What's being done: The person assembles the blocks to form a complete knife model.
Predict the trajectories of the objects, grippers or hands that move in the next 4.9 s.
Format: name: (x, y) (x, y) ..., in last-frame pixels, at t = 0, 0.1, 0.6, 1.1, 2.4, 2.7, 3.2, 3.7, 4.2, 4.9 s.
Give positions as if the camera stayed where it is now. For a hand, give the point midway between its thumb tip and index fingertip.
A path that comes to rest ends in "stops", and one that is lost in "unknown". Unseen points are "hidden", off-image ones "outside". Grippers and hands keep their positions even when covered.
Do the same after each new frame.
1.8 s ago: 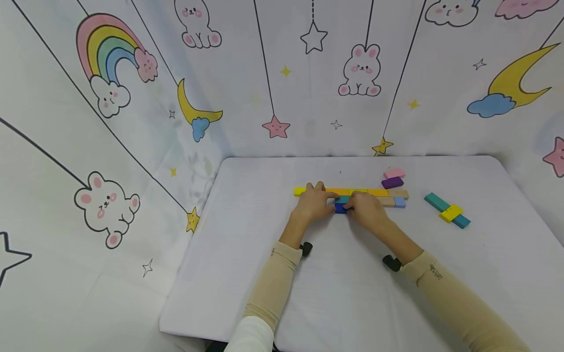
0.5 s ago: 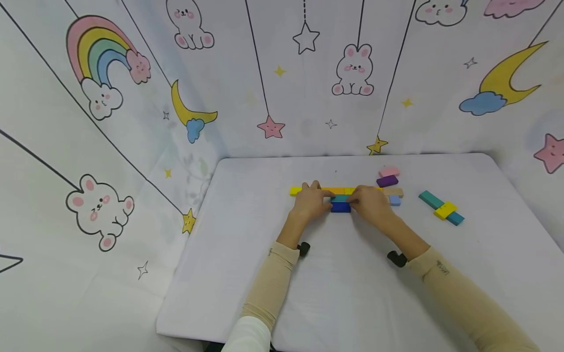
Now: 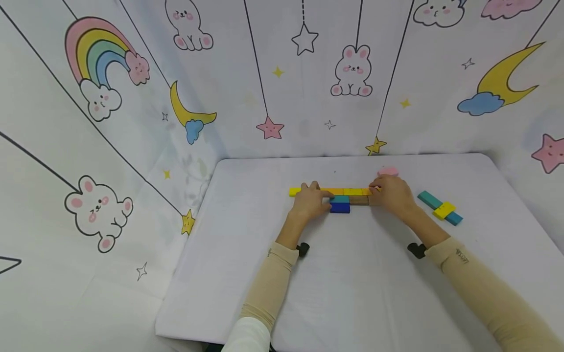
purple block: hidden hidden hidden (387, 181) (407, 183) (411, 184) (414, 189) (414, 193) (417, 198) (415, 207)
right hand: (373, 190) (374, 189) (380, 186) (387, 187) (409, 187) (413, 189) (415, 194) (417, 198) (419, 204) (417, 213)

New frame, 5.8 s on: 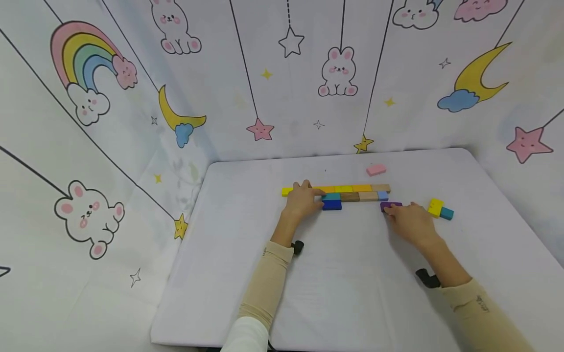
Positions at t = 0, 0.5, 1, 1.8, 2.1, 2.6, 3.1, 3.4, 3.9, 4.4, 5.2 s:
purple block: (391, 206) (381, 207) (370, 206) (359, 206) (355, 205) stops
right hand: (390, 215) (381, 215) (369, 216) (359, 213) (353, 211) (349, 209) (350, 211) (350, 210) (350, 207) (367, 184) (378, 172)

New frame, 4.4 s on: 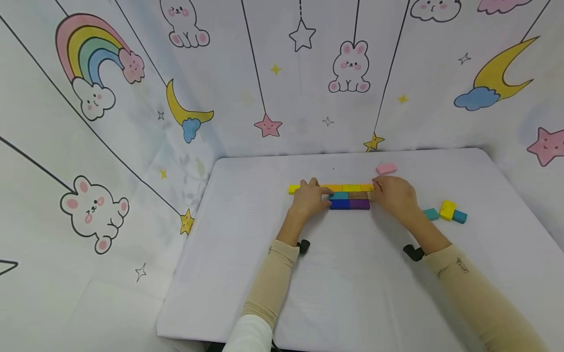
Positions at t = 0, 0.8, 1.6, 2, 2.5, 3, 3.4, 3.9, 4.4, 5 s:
pink block: (386, 168) (384, 169) (386, 170) (392, 170) (402, 172) (409, 174) (414, 176) (417, 179) (418, 185) (418, 192)
right hand: (377, 184) (388, 172) (390, 173) (397, 173) (408, 174) (415, 177) (419, 181) (421, 185) (423, 191) (423, 199)

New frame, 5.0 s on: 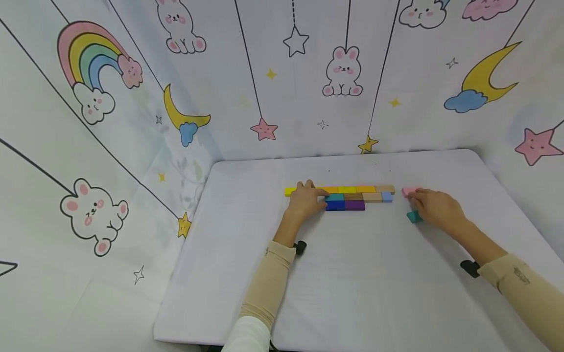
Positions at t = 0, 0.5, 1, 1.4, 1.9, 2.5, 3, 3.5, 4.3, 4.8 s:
pink block: (411, 192) (410, 196) (408, 201) (405, 202) (400, 204) (395, 205) (388, 206) (382, 206) (376, 206) (375, 205)
right hand: (416, 198) (415, 204) (413, 209) (410, 211) (405, 214) (398, 213) (389, 214) (382, 214) (375, 214) (372, 213)

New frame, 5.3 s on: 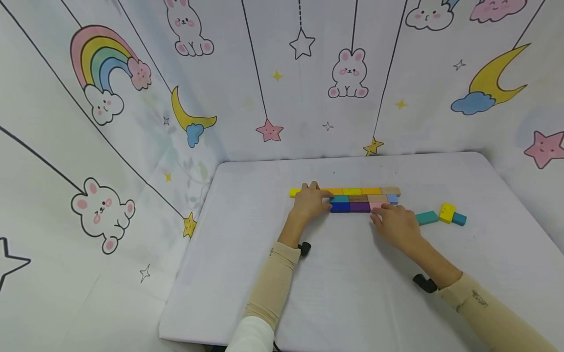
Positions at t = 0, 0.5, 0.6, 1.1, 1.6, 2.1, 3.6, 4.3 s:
teal green block: (426, 217) (426, 217) (426, 217) (426, 217) (426, 217) (425, 216) (408, 220) (390, 223)
right hand: (375, 216) (376, 216) (377, 215) (396, 217) (411, 224) (419, 229) (404, 233) (385, 237)

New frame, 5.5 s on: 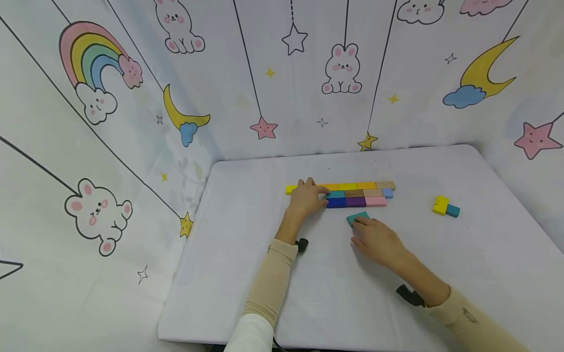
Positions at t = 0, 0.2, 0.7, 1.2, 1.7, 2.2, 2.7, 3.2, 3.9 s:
teal green block: (358, 218) (356, 218) (350, 217) (346, 216) (341, 215) (338, 212) stops
right hand: (355, 232) (354, 232) (348, 231) (343, 230) (337, 228) (333, 225) (331, 223) stops

